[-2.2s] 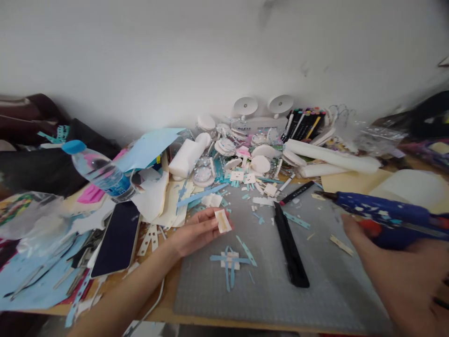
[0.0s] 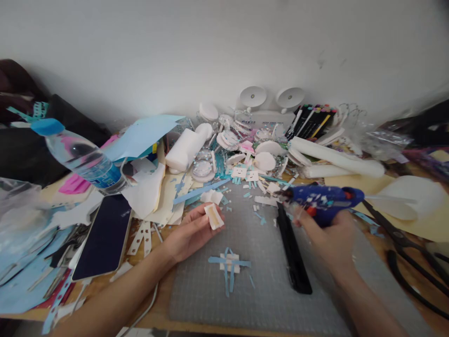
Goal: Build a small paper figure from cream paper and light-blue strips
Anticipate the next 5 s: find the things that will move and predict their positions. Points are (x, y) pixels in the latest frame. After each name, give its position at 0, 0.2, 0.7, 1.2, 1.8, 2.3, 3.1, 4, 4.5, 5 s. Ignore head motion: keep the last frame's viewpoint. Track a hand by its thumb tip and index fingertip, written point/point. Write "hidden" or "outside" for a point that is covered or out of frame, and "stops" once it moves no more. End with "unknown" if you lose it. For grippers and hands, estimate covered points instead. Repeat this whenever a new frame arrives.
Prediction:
blue hot glue gun: (324, 199) (291, 233) (299, 246) (299, 246) (298, 249) (302, 254) (308, 261) (302, 260) (310, 262) (324, 259)
small cream paper rectangle: (214, 217) (224, 230) (228, 239) (229, 243) (231, 244) (231, 243) (226, 238) (231, 246) (231, 249) (228, 246)
left hand: (210, 216)/(218, 209) (219, 234)/(226, 222) (221, 245)/(230, 231) (224, 244)/(234, 235) (226, 244)/(237, 237) (227, 245)/(235, 236) (221, 238)/(232, 230) (228, 251)/(235, 238) (227, 254)/(236, 241) (223, 248)/(231, 237)
right hand: (297, 204)/(305, 213) (278, 231)/(283, 229) (279, 238)/(287, 238) (280, 239)/(285, 236) (278, 240)/(282, 237) unknown

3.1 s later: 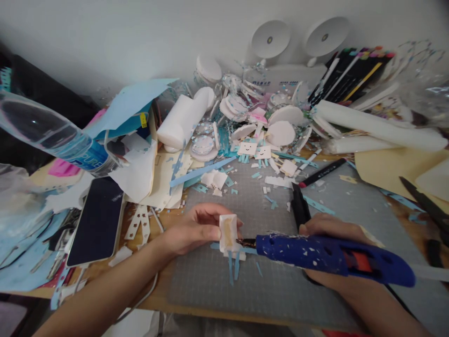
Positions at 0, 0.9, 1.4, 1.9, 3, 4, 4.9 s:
blue hot glue gun: (330, 256) (323, 257) (334, 260) (357, 259) (407, 237) stops
small cream paper rectangle: (228, 233) (234, 242) (234, 246) (230, 241) (222, 202) (224, 218) (237, 223)
cream paper figure with light-blue strips: (236, 256) (236, 256) (236, 256) (236, 256) (236, 256) (240, 218) (248, 221)
left hand: (221, 234)/(235, 221) (230, 249)/(239, 231) (229, 253)/(240, 234) (224, 246)/(234, 229) (226, 215)/(224, 201) (227, 227)/(232, 209) (234, 230)/(241, 215)
right hand: (294, 250)/(298, 241) (295, 250)/(296, 241) (293, 238)/(300, 243) (303, 233)/(321, 235) (395, 305)/(401, 303) (246, 221)/(247, 209) (247, 230)/(245, 215)

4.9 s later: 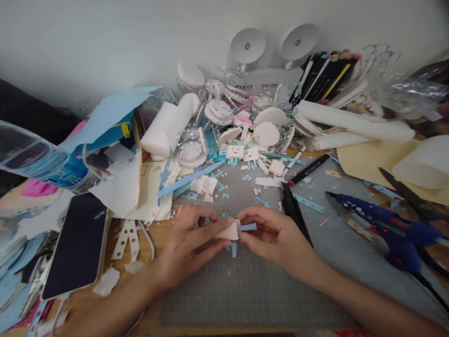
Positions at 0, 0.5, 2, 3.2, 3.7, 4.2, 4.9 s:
small cream paper rectangle: (229, 230) (228, 231) (230, 235) (231, 240) (231, 243) (233, 246) (236, 249)
cream paper figure with light-blue strips: (239, 228) (240, 229) (229, 224) (229, 231) (228, 230) (230, 235) (231, 236)
left hand: (227, 239)/(233, 222) (227, 241)/(232, 221) (224, 232)/(227, 226) (221, 233)/(231, 232) (220, 231)/(232, 232) (223, 237)/(234, 240) (226, 238)/(234, 246)
right hand: (240, 237)/(236, 221) (240, 236)/(237, 221) (248, 232)/(242, 225) (243, 234)/(247, 240) stops

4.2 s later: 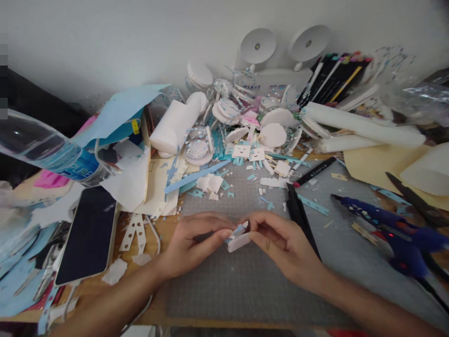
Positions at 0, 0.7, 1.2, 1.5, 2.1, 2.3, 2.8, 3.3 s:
small cream paper rectangle: (239, 242) (241, 245) (240, 241) (240, 240) (238, 246) (237, 247) (236, 255) (236, 261)
cream paper figure with light-blue strips: (238, 230) (239, 232) (237, 232) (238, 230) (237, 237) (236, 238) (235, 249) (236, 249)
left hand: (230, 233)/(241, 236) (232, 234)/(239, 242) (238, 241)/(233, 244) (238, 237)/(228, 248) (237, 239)/(224, 250) (237, 240)/(223, 251) (236, 258)/(232, 262) (237, 253)/(218, 269)
right hand: (250, 233)/(253, 237) (250, 233)/(254, 240) (247, 232)/(251, 238) (254, 225)/(251, 227) (243, 242)/(248, 262) (244, 245)/(250, 265) (244, 257)/(250, 273) (238, 256)/(251, 273)

